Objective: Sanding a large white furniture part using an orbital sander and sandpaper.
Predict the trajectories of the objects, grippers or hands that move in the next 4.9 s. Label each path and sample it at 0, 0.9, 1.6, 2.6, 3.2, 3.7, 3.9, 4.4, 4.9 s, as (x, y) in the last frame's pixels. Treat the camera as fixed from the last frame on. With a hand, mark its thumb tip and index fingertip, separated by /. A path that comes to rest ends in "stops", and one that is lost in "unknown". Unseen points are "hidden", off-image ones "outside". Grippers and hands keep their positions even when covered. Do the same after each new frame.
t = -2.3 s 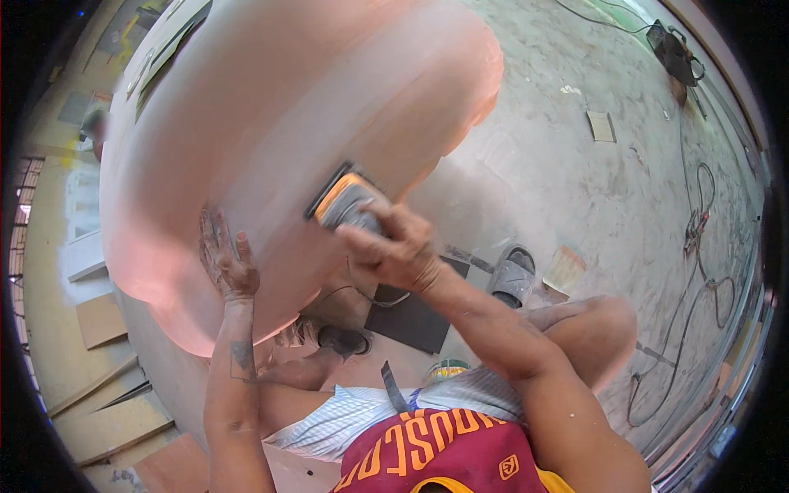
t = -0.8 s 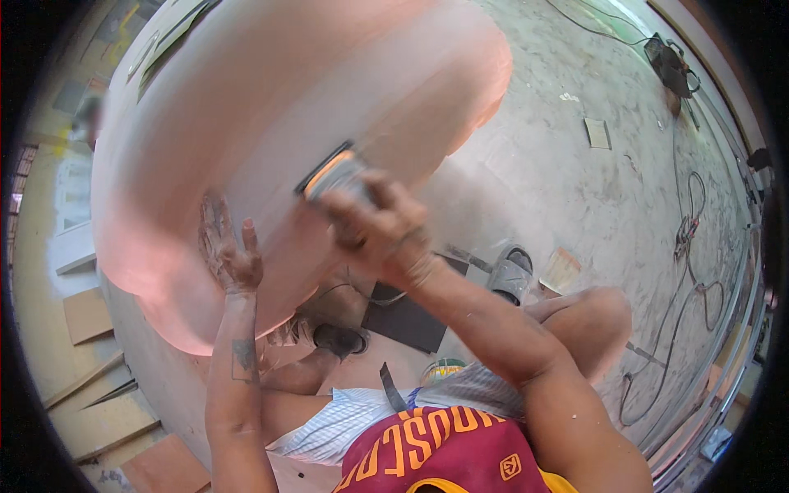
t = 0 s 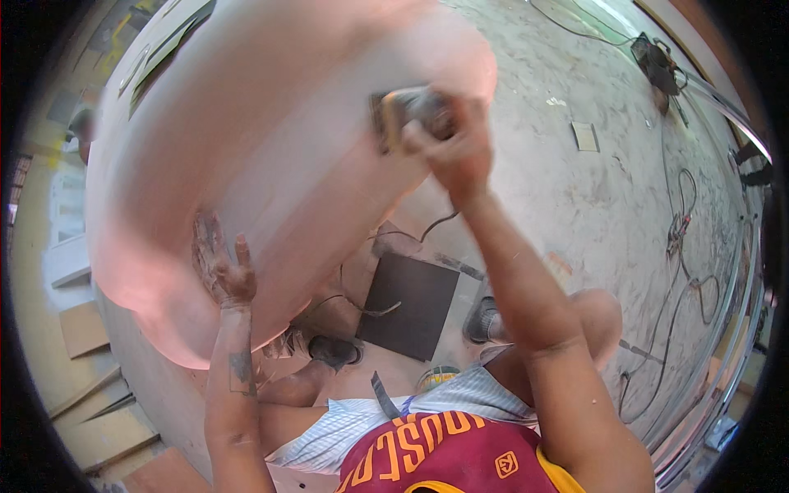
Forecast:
gray and orange orbital sander: (411, 118) (449, 113) (453, 112) (470, 112) (391, 180) (385, 193) (366, 204) (409, 149) (426, 143)
left hand: (240, 236)/(213, 213) (332, 165)/(319, 119) (307, 153)/(314, 119) (311, 150)/(318, 118) (310, 149)/(317, 116) (313, 143)/(321, 112) stops
right hand: (414, 132)/(432, 96) (448, 125)/(479, 106) (454, 124)/(481, 104) (474, 124)/(495, 111) (387, 213)/(406, 181) (385, 218)/(410, 190) (365, 235)/(385, 206) (417, 160)/(450, 136) (432, 154)/(462, 135)

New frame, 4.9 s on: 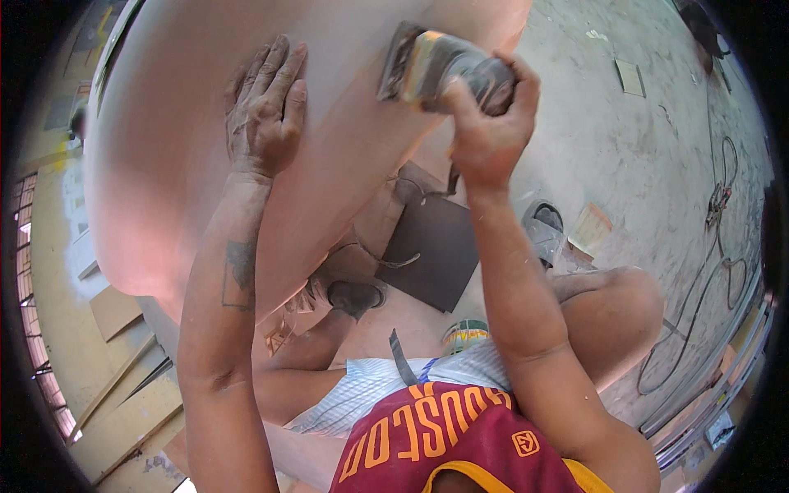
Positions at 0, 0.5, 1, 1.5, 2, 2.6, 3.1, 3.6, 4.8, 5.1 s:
gray and orange orbital sander: (443, 73) (463, 45) (396, 90) (513, 7) (452, 76) outside (521, 50) outside (518, 42) (529, 12)
left hand: (297, 83)/(299, 48) (297, 86)/(298, 51) (279, 81)/(282, 51) (285, 80)/(287, 51) (273, 88)/(275, 58) stops
right hand: (451, 86)/(491, 62) (469, 54)/(511, 34) (395, 126)/(422, 78) (525, 5)/(554, 1) (460, 92)/(498, 71) outside (548, 49)/(561, 50) outside (537, 52)/(559, 47) (546, 20)/(568, 14)

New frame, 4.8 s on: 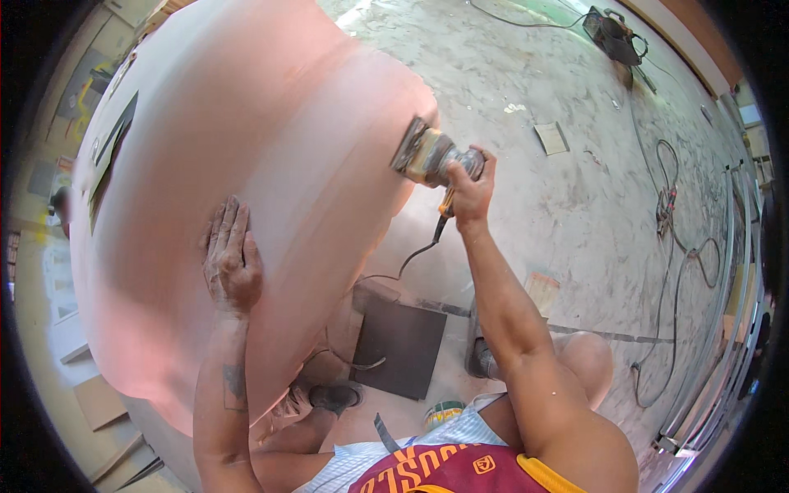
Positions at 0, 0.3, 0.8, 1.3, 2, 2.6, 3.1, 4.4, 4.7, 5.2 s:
gray and orange orbital sander: (433, 155) (438, 125) (406, 158) (438, 91) (436, 76) (401, 124) (436, 133) (446, 93) (442, 151) (438, 81)
right hand: (449, 161)/(469, 147) (452, 129)/(473, 113) (416, 163)/(439, 132) (448, 90)/(469, 72) (446, 68)/(467, 49) (410, 131)/(432, 100) (448, 140)/(469, 119) (460, 91)/(479, 80) (459, 152)/(472, 147) (455, 67)/(474, 56)

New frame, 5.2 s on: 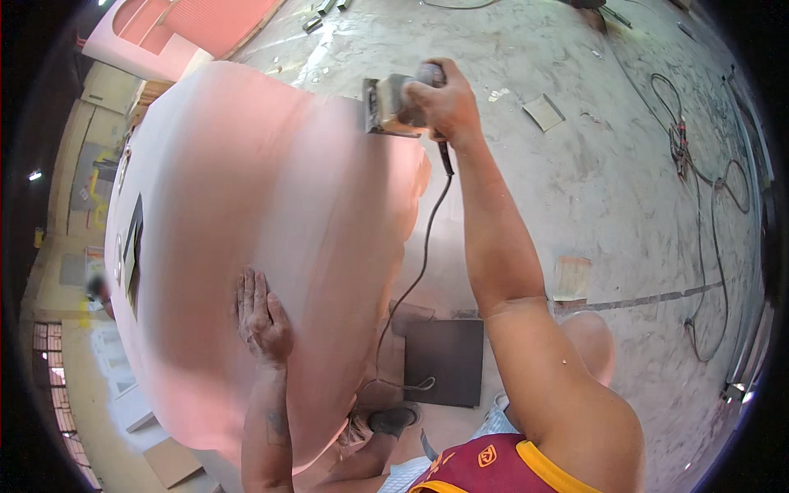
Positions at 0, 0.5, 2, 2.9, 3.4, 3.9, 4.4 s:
gray and orange orbital sander: (399, 104) (438, 155) (426, 162) (418, 141) (371, 187) (395, 135) (413, 134)
right hand: (408, 85)/(426, 65) (455, 146)/(465, 141) (440, 163)/(456, 145) (427, 137)/(450, 114) (374, 191)/(387, 153) (404, 134)/(422, 107) (427, 130)/(448, 109)

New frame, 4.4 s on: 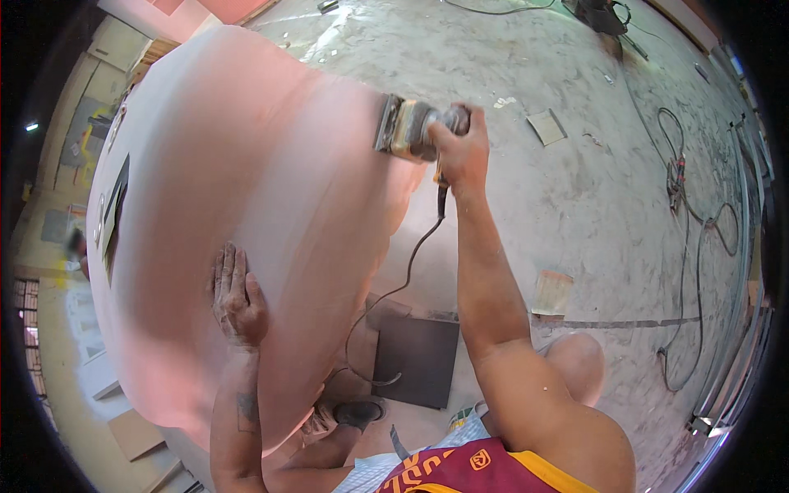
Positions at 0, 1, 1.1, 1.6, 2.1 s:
gray and orange orbital sander: (417, 128) (399, 97) (389, 108) (333, 163) (330, 152)
right hand: (432, 126)/(456, 108) (400, 87)/(422, 65) (393, 105)/(413, 75) (338, 169)/(347, 130) (330, 156)/(341, 118)

